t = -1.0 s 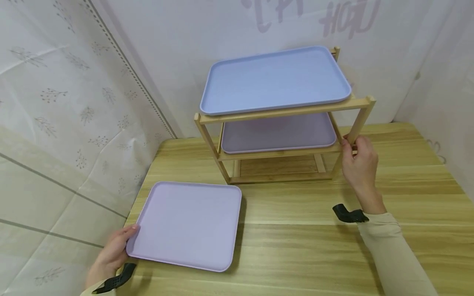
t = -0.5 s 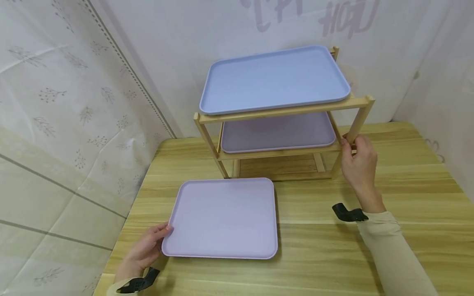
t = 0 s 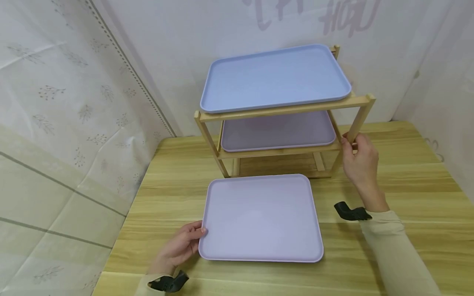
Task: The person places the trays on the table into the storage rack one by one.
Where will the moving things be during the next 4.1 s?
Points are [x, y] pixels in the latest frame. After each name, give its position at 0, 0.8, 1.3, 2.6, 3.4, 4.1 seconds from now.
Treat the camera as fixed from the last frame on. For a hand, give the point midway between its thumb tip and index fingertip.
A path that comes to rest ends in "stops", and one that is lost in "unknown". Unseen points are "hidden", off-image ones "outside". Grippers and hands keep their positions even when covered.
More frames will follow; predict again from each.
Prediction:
light purple plastic tray: [261, 217] [279, 207] [283, 198] [282, 181] [281, 177] [281, 176]
left hand: [205, 229] [224, 217] [230, 209] [231, 191] [231, 184] [231, 183]

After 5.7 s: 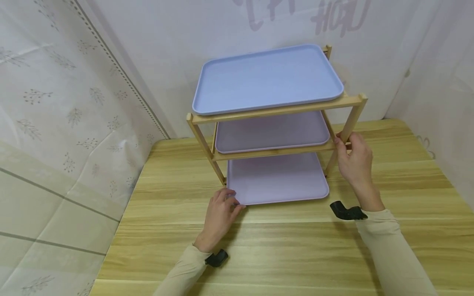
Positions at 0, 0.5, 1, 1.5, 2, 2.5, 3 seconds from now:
light purple plastic tray: [276, 175] [276, 172] [275, 169] [275, 167] stops
left hand: [235, 208] [235, 203] [236, 195] [237, 190] [236, 187] [235, 183] [235, 179]

